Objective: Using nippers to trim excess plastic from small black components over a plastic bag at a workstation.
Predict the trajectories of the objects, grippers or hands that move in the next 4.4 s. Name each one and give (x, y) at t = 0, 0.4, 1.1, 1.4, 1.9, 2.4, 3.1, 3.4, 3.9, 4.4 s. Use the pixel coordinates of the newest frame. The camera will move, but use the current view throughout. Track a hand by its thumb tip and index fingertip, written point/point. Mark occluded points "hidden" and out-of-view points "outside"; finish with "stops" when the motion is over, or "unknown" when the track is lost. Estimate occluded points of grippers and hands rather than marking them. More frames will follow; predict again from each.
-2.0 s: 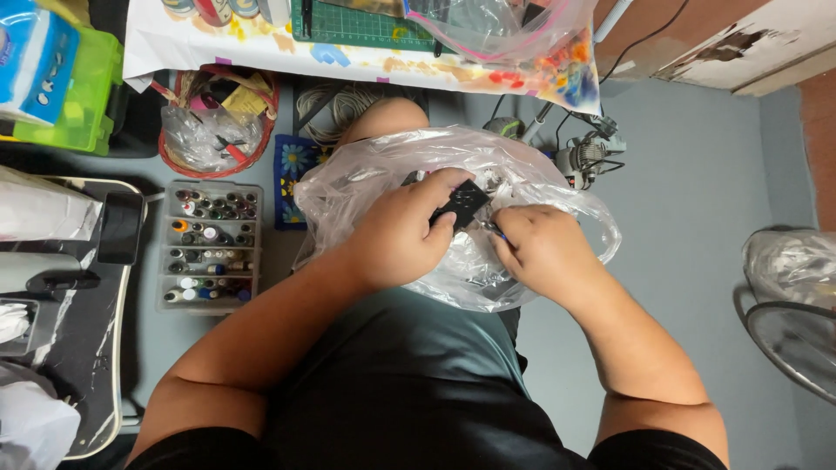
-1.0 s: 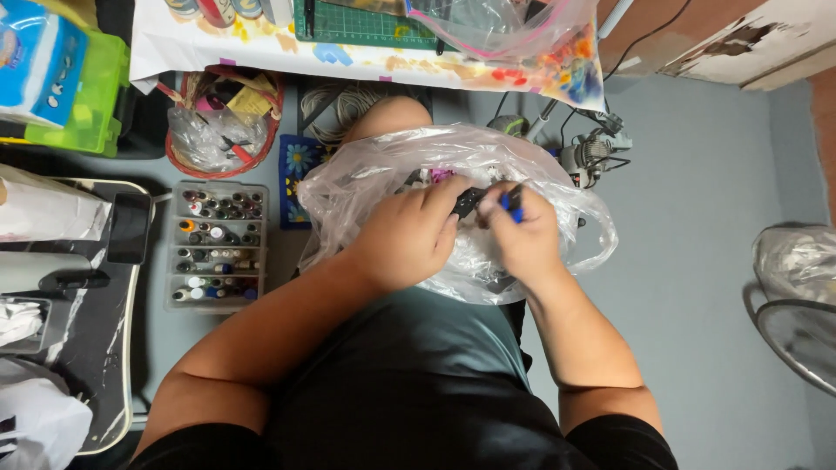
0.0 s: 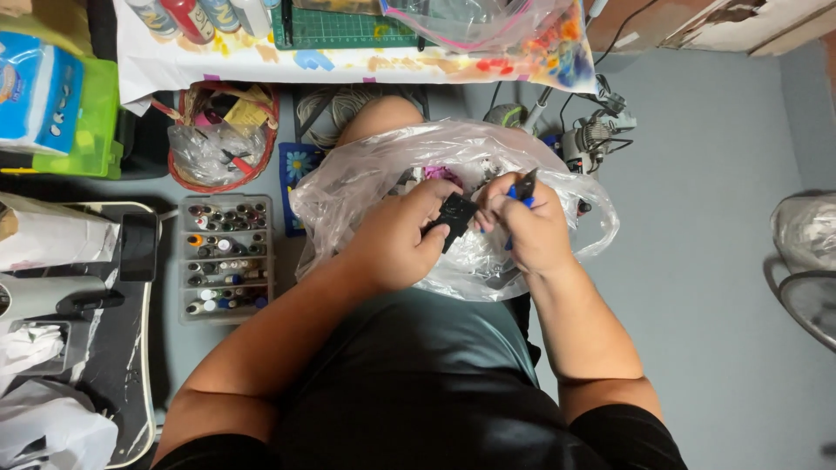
blue-handled nippers: (522, 193) (520, 211) (518, 209) (521, 204) (535, 211) (534, 215) (509, 213) (485, 238) (495, 229) (537, 211)
rectangular black plastic piece: (452, 219) (454, 221) (471, 222) (474, 220) (479, 208) (486, 195) (453, 172) outside hidden hidden
left hand: (445, 227)/(452, 189) (452, 225)/(455, 192) (479, 255)/(485, 191) (479, 260)/(481, 186) (474, 234)/(485, 184) (447, 200)/(459, 173) (434, 180)/(429, 150) outside outside (438, 154)/(419, 158)
right hand: (488, 201)/(488, 207) (482, 209)/(487, 195) (485, 205)/(486, 213) (487, 203)/(488, 211) (507, 194)/(502, 200) (500, 204)/(496, 211) (495, 211)/(490, 187) (469, 239)/(459, 214) (484, 239)/(482, 203) (513, 238)/(506, 198)

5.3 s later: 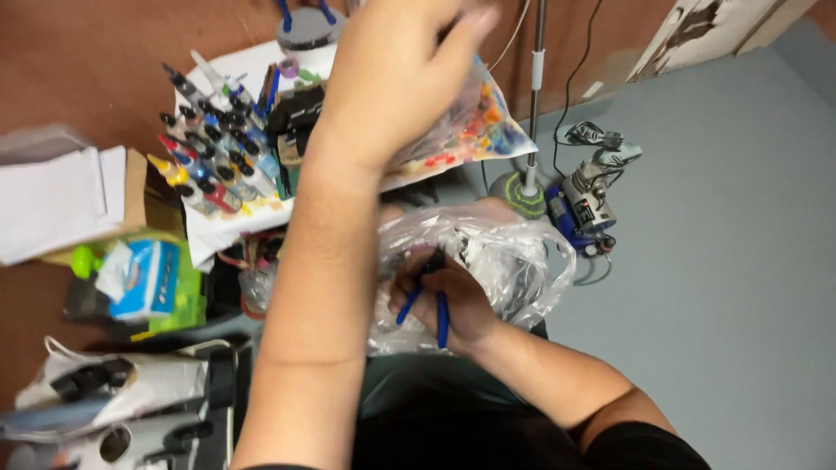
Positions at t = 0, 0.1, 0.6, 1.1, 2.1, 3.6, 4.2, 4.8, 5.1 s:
blue-handled nippers: (430, 285) (462, 298) (478, 292) (483, 279) (495, 283) (465, 304) (464, 305) (475, 304) (464, 303)
round black plastic piece: hidden hidden hidden (432, 80) (402, 193) (423, 296) (423, 299) (430, 303) (431, 301)
left hand: (484, 21)/(449, 46) (415, 101)/(404, 118) (462, 114)/(448, 103) (435, 93)/(437, 76) (401, 199)/(399, 199) (415, 294)/(423, 290) (417, 298)/(422, 289) (427, 299)/(437, 289) (425, 301)/(434, 293)
right hand: (422, 283)/(412, 273) (453, 291)/(452, 270) (467, 310)/(449, 293) (475, 294)/(468, 281) (485, 299)/(477, 279) (458, 308)/(446, 285) (456, 309)/(445, 285) (470, 309)/(464, 312) (457, 305)/(444, 292)

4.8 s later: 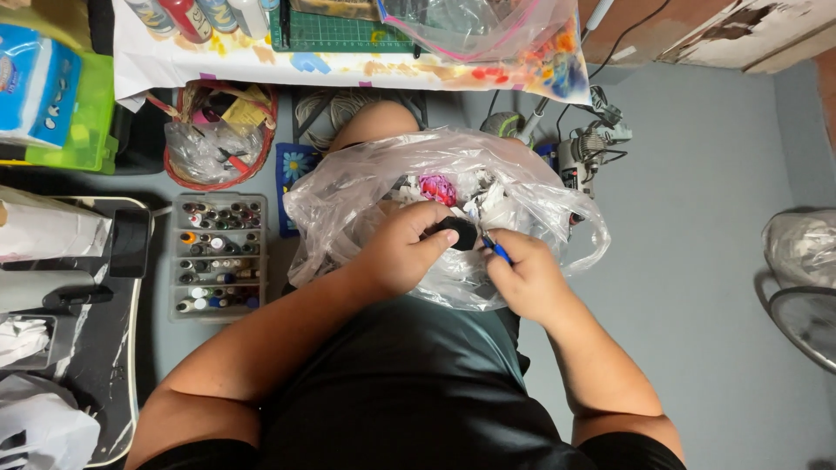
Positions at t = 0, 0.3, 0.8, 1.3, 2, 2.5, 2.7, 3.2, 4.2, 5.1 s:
left hand: (456, 229)/(467, 221) (447, 229)/(457, 222) (445, 230)/(459, 223) (450, 234)/(464, 223) (461, 234)/(473, 220) (454, 235)/(463, 223) (456, 238)/(461, 227) (444, 233)/(451, 216) (445, 231)/(459, 221) (446, 237)/(462, 240)
right hand: (489, 251)/(480, 252) (486, 246)/(474, 227) (498, 246)/(494, 214) (501, 247)/(499, 221) (498, 249)/(484, 229) (492, 250)/(485, 235) (493, 253)/(484, 249) (495, 247)/(481, 225) (485, 252)/(474, 235) (493, 257)/(482, 247)

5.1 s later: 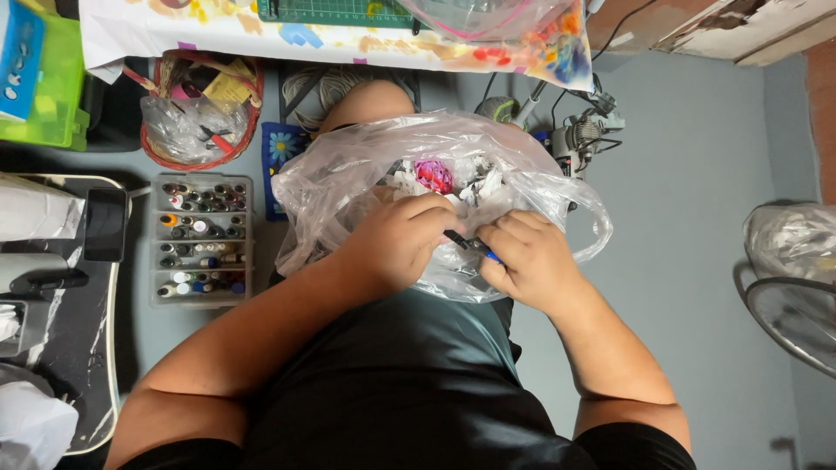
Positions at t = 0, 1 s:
blue-handled nippers: (487, 252) (495, 219)
round black plastic piece: (453, 238) (439, 213)
left hand: (444, 227)/(459, 229) (427, 214)/(438, 210)
right hand: (490, 247)/(479, 237) (494, 216)/(491, 186)

